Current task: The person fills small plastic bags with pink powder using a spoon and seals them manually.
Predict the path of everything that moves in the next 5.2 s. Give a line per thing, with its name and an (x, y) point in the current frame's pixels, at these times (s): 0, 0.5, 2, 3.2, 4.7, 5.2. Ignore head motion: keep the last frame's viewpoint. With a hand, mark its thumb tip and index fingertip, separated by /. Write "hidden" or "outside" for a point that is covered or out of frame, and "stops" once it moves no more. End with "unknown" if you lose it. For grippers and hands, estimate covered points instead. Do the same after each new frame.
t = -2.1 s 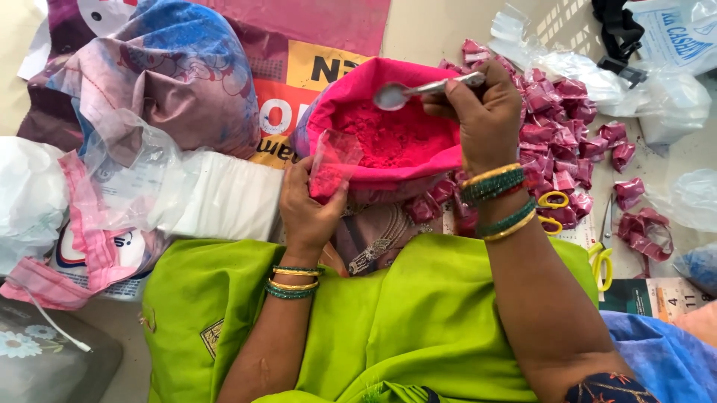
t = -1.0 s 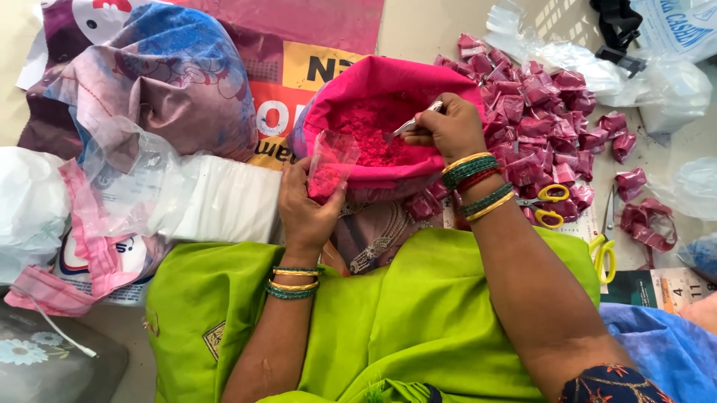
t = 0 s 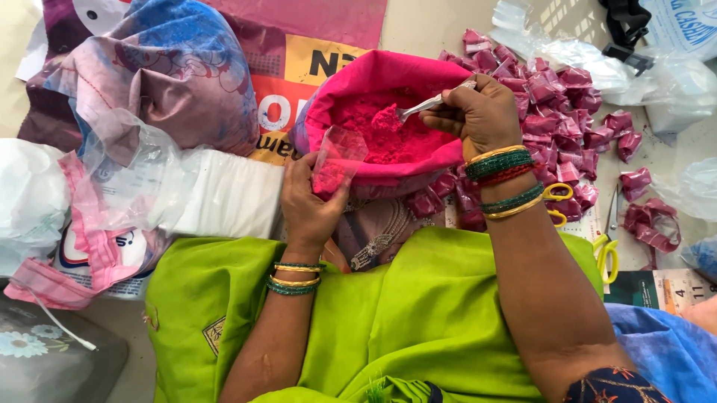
metal spoon: (423, 106) (394, 118) (415, 129) stops
small clear plastic bag: (337, 162) (339, 164) (359, 180) (371, 164) (366, 188) (359, 187)
left hand: (348, 178)/(322, 154) (350, 178)/(323, 155) (315, 181)/(357, 160) (358, 191)/(346, 189) (365, 185)/(360, 174) (358, 187)/(353, 180)
right hand: (450, 90)/(451, 90) (413, 101)/(419, 102) (382, 191)/(385, 171) (383, 161)/(397, 153) (373, 172)/(380, 165) (364, 181)/(361, 162)

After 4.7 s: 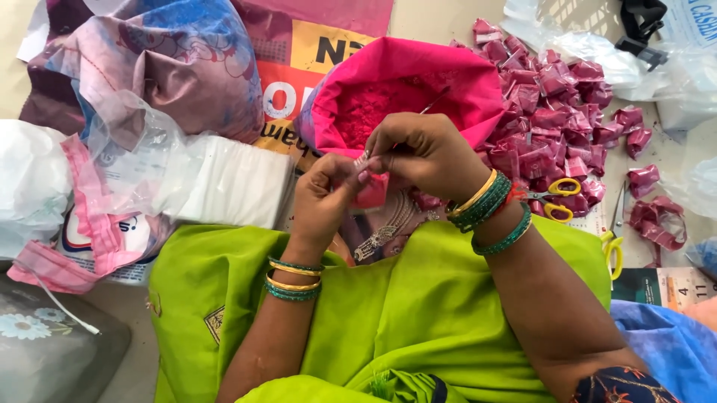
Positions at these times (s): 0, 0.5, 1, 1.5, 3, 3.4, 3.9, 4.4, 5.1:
small clear plastic bag: (370, 181) (362, 181) (332, 69) hidden (270, 39) stops
left hand: (367, 179)/(363, 168) (361, 180)/(356, 173) (269, 158)/(232, 128) (247, 146)/(234, 131) (150, 174)/(141, 175) (202, 181)/(176, 175) (164, 169)/(163, 178) (168, 167)/(167, 181) (197, 161)/(191, 182)
right hand: (377, 165)/(384, 158) (368, 174)/(365, 154) (360, 31)/(352, 27) unknown

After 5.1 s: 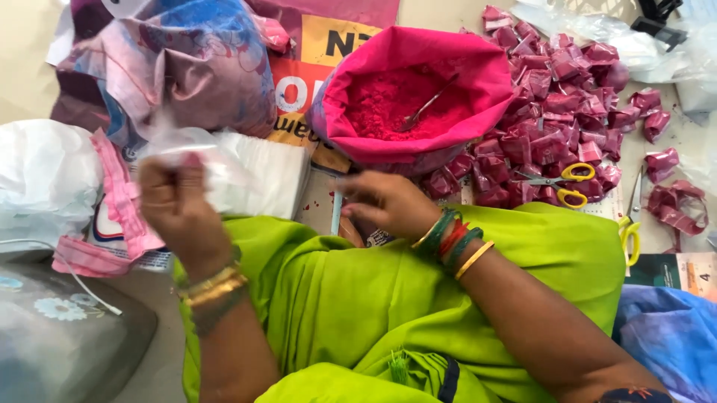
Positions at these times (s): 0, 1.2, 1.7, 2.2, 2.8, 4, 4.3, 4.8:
small clear plastic bag: (185, 151) (351, 183) (370, 195) (374, 208) (367, 208) (378, 201) (371, 216) (371, 192)
left hand: (205, 153)/(200, 172) (319, 164)/(322, 167) (347, 176)/(356, 173) (354, 175)/(349, 189) (357, 185)/(340, 191) (374, 198)/(370, 197) (383, 233)/(381, 174) (379, 198)/(373, 174)
right hand: (353, 215)/(341, 194) (373, 193)/(382, 200) (369, 189)/(370, 191) (367, 196)/(364, 182) (367, 196)/(356, 180) (386, 219)/(383, 214) (390, 229)/(370, 216) (382, 215)/(378, 191)

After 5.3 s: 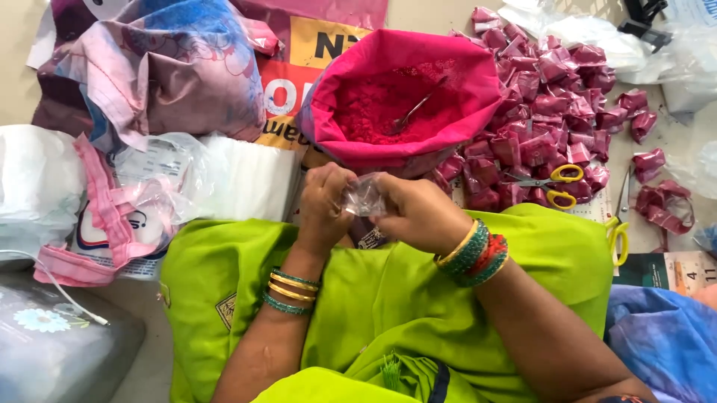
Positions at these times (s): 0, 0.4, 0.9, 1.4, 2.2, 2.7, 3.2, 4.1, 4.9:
small clear plastic bag: (363, 196) (360, 181) (358, 194) (359, 196) (370, 191) (366, 192) (363, 188) stops
left hand: (353, 194)/(351, 181) (348, 191)/(346, 180) (371, 202)/(365, 173) (376, 205)/(367, 174) (375, 207)/(369, 172) (374, 207)/(365, 172) (370, 200)/(365, 173) (371, 201)/(363, 170) (365, 202)/(360, 168)
right hand: (373, 219)/(365, 191) (385, 202)/(390, 188) (377, 206)/(366, 192) (378, 212)/(366, 201) (442, 95)/(431, 91) (426, 100)/(425, 96) (424, 114)/(415, 107) (429, 82)/(427, 83) (437, 82)/(435, 90)

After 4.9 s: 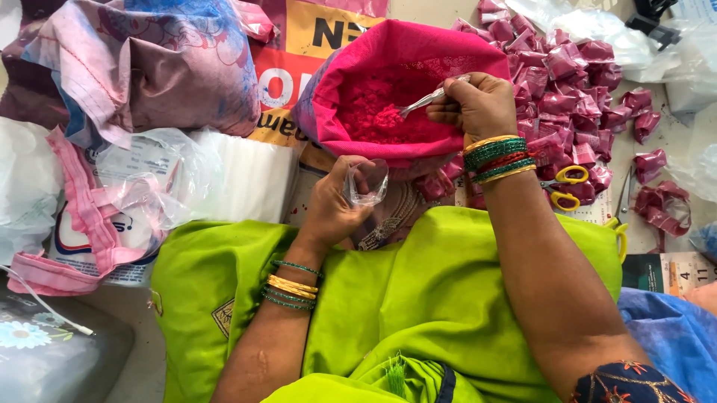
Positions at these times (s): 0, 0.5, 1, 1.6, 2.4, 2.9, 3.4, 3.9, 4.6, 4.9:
metal spoon: (426, 101) (427, 93) (421, 105) (433, 94) (448, 80) (429, 93) (422, 93) (408, 113) (436, 88) (447, 78)
small clear plastic bag: (366, 184) (364, 180) (358, 175) stops
left hand: (371, 201)/(368, 166) (369, 198)/(367, 164) (364, 193)/(360, 161) (365, 189)/(358, 158) (367, 193)/(363, 159) (367, 193)/(364, 159) (365, 192)/(362, 159) (365, 190)/(358, 156) (367, 187)/(358, 152) (368, 191)/(360, 157)
right hand: (450, 78)/(447, 86) (457, 69)/(453, 77) (457, 75)/(452, 82) (378, 147)/(377, 140) (454, 64)/(452, 66) (444, 74)/(441, 83) (451, 71)/(446, 77) (438, 85)/(434, 91) (402, 141)/(393, 130) (469, 56)/(464, 58)

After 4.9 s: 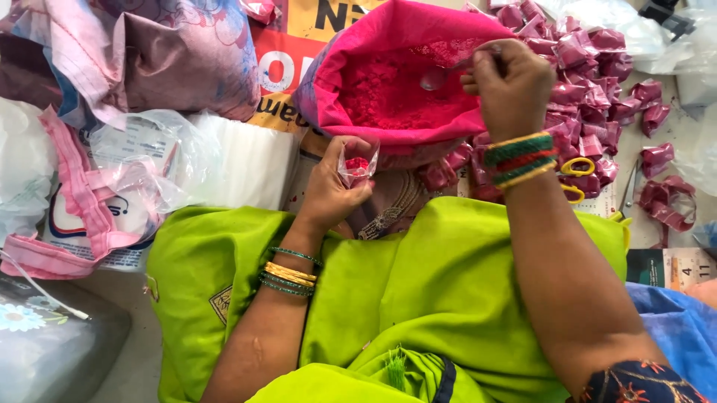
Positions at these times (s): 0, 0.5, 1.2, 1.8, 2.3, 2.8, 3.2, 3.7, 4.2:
metal spoon: (457, 68) (453, 72) (435, 79) (440, 75) (441, 75) (420, 99) (403, 115) (417, 107) (439, 96)
right hand: (480, 47)/(474, 48) (450, 59)/(446, 61) (460, 55)/(456, 65) (468, 52)/(463, 61) (469, 51)/(464, 60) (453, 70)/(446, 75) (424, 90)/(418, 94) (390, 169)/(381, 157) (459, 69)/(468, 54)

